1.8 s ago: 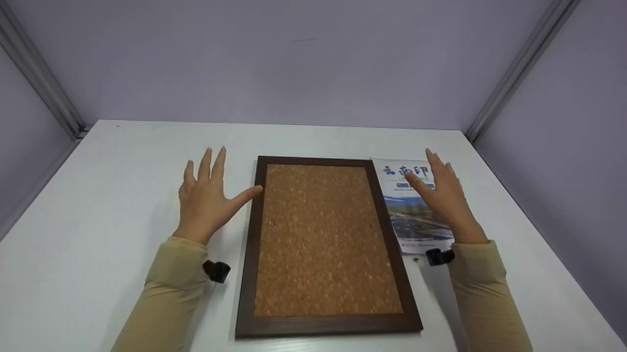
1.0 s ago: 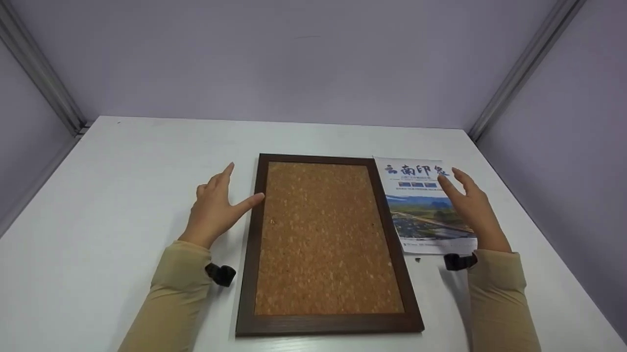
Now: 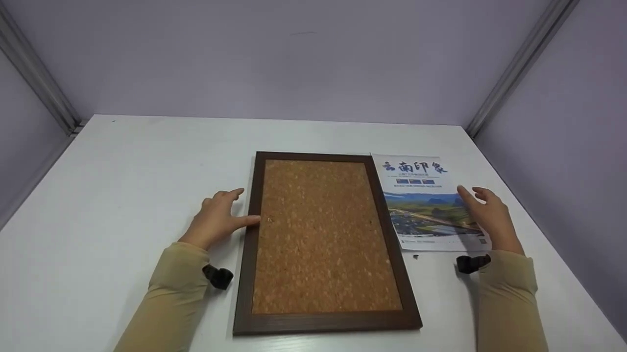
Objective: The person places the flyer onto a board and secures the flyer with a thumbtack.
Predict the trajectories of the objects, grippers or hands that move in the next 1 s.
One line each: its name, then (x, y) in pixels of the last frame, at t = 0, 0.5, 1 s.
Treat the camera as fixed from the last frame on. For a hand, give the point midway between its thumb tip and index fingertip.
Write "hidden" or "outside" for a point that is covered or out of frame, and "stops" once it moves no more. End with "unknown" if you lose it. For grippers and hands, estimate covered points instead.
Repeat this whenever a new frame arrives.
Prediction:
right hand: (466, 186) (468, 197) (472, 207)

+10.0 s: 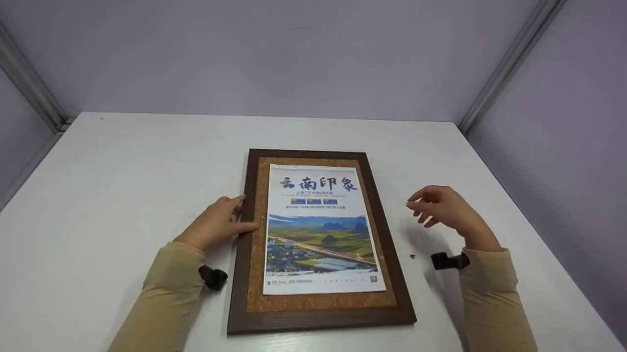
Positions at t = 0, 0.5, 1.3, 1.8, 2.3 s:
small metal thumbtack: (411, 256) (411, 256) (410, 255) (385, 212) hidden
right hand: (406, 204) (410, 239) (407, 249) (389, 210) unknown

